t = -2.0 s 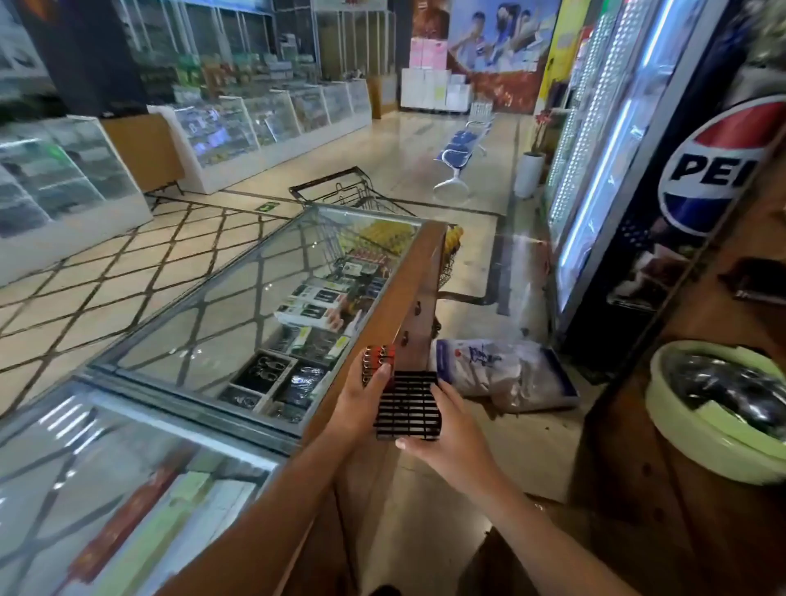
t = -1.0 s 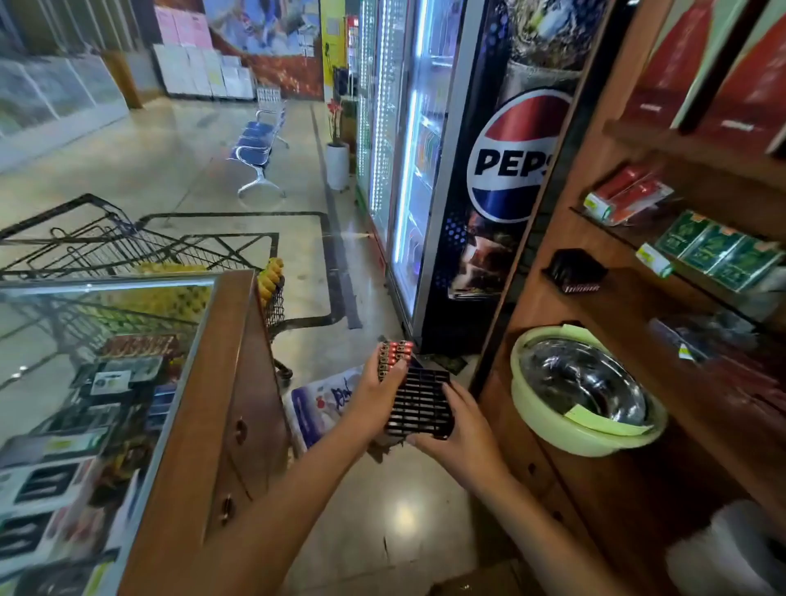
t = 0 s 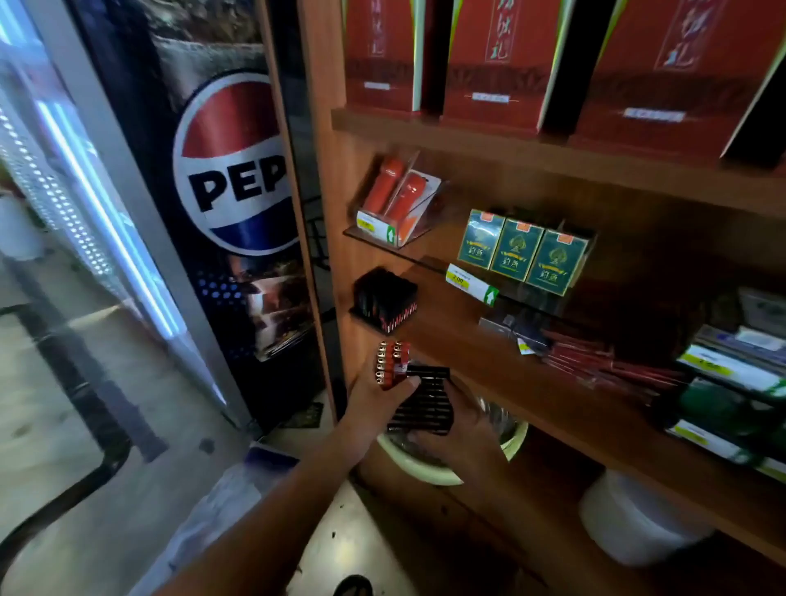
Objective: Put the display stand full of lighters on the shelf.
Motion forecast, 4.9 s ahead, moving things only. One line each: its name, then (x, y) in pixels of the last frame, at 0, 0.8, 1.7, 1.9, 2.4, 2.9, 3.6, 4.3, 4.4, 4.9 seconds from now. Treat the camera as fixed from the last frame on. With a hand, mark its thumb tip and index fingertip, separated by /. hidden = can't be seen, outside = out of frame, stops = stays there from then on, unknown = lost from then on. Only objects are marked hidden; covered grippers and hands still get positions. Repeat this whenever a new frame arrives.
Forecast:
black tray with red lighters: (415, 393) (426, 333) (426, 325) (427, 326) (429, 325) (430, 321) (429, 324) hidden hidden hidden
left hand: (415, 384)/(402, 360) (437, 335)/(428, 315) (425, 341)/(416, 316) (400, 352)/(403, 323) (392, 377)/(406, 342) (397, 372)/(406, 335) (432, 417)/(453, 379) unknown
right hand: (406, 431)/(435, 380) (415, 360)/(463, 342) (419, 354)/(464, 340) (419, 353)/(463, 339) (435, 371)/(440, 359) (436, 365)/(444, 349) (485, 416)/(507, 393) unknown

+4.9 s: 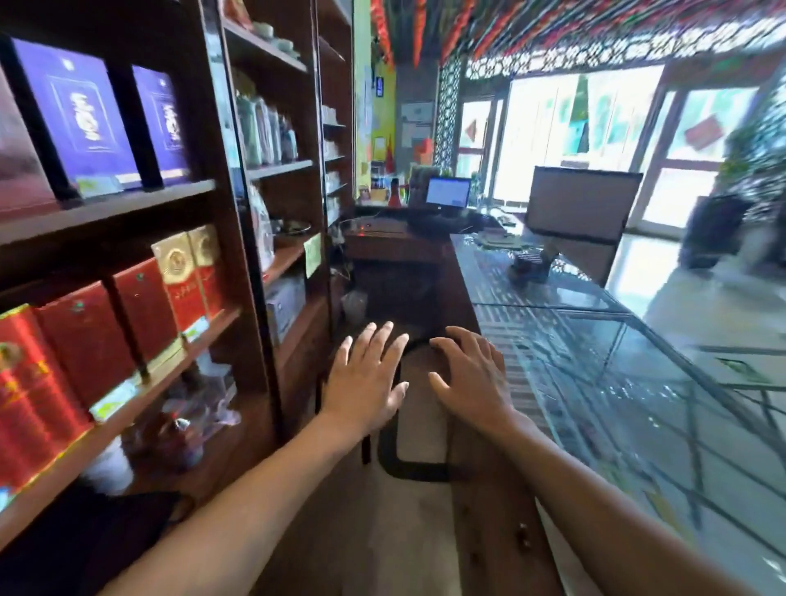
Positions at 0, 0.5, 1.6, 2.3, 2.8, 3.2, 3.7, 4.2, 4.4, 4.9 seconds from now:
left hand: (403, 390)/(399, 339) (437, 301)/(436, 270) (461, 250)/(464, 232) (493, 248)/(502, 235) (517, 249)/(529, 238) (528, 245)/(539, 244) (532, 239)/(533, 255) (532, 247)/(535, 257) stops
right hand: (432, 375)/(434, 340) (459, 294)/(463, 276) (479, 252)/(487, 243) (511, 254)/(524, 250) (531, 255)/(544, 254) (541, 255)/(549, 268) (547, 258)/(541, 279) (545, 247)/(538, 257) stops

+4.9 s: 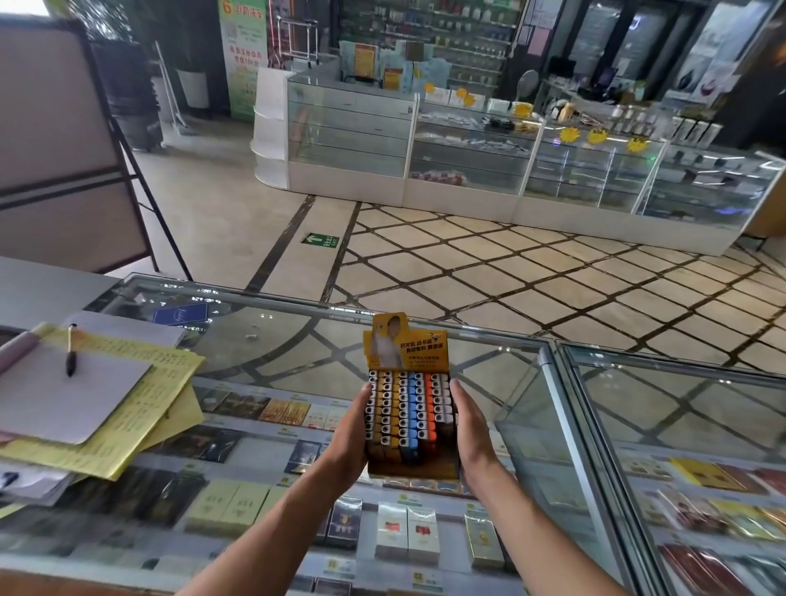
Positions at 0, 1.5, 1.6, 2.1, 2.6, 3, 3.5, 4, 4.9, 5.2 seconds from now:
yellow lighter display box: (409, 404) (556, 473) (590, 493) outside outside outside outside outside outside outside
left hand: (370, 386)/(401, 396) (543, 467)/(526, 405) (578, 486)/(556, 422) outside outside outside outside outside outside outside
right hand: (450, 377)/(425, 387) (585, 485)/(599, 449) (622, 504)/(640, 470) outside outside outside outside outside outside unknown

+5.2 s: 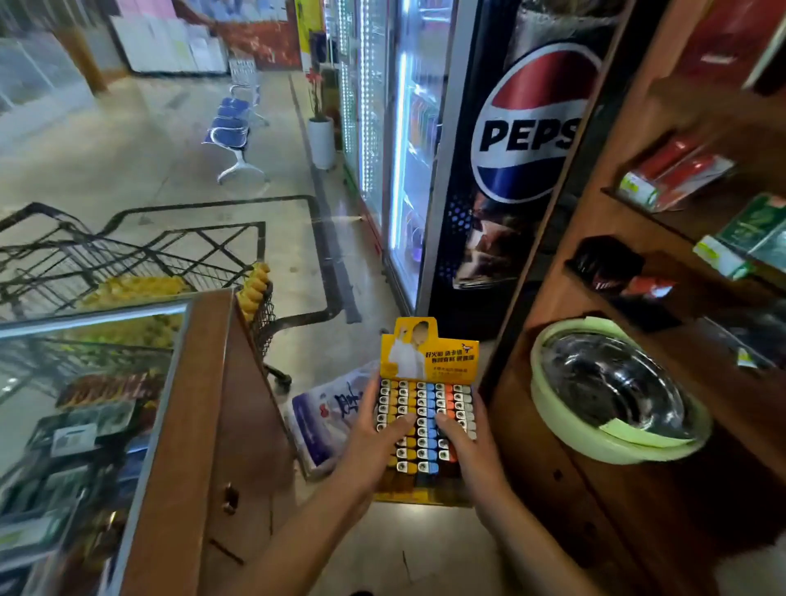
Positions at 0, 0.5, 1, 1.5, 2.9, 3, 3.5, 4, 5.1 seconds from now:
yellow lighter display box: (426, 418) (501, 354) (626, 351) (695, 356) (717, 362) (717, 361) (718, 355) stops
left hand: (413, 414)/(387, 372) (492, 349)/(482, 312) (616, 345)/(613, 312) (684, 349)/(687, 315) (713, 353)/(697, 335) (722, 349)/(692, 339) (710, 327)/(691, 332) (654, 323)/(657, 332) (648, 354)/(643, 353)
right hand: (429, 412)/(454, 381) (508, 350)/(526, 340) (634, 354)/(672, 349) (704, 367)/(743, 363) (670, 396)/(743, 396) (670, 400)/(738, 394) (668, 383)/(740, 388) (665, 386)/(734, 390) (683, 400)/(698, 393)

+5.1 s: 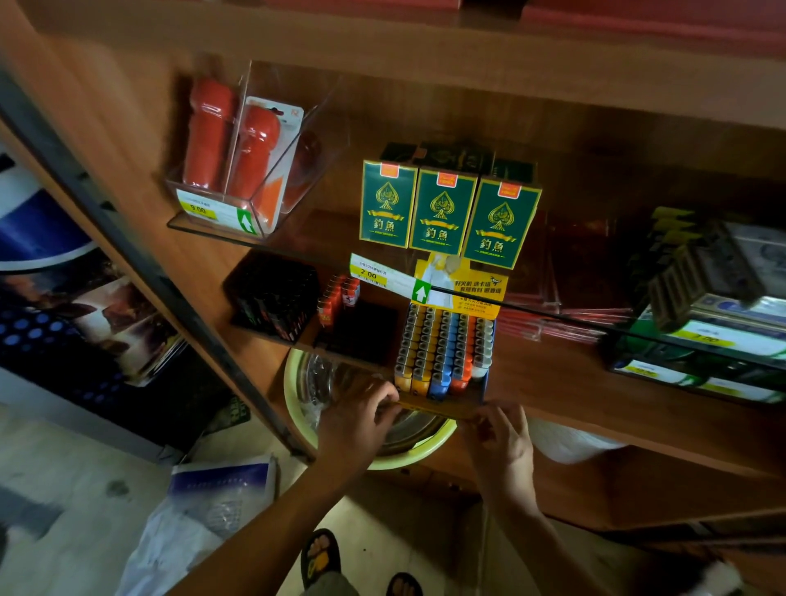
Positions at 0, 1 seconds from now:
yellow lighter display box: (447, 344) (449, 324)
left hand: (399, 406)/(392, 399) (402, 374)/(396, 368)
right hand: (460, 429)/(469, 423) (463, 398)/(468, 393)

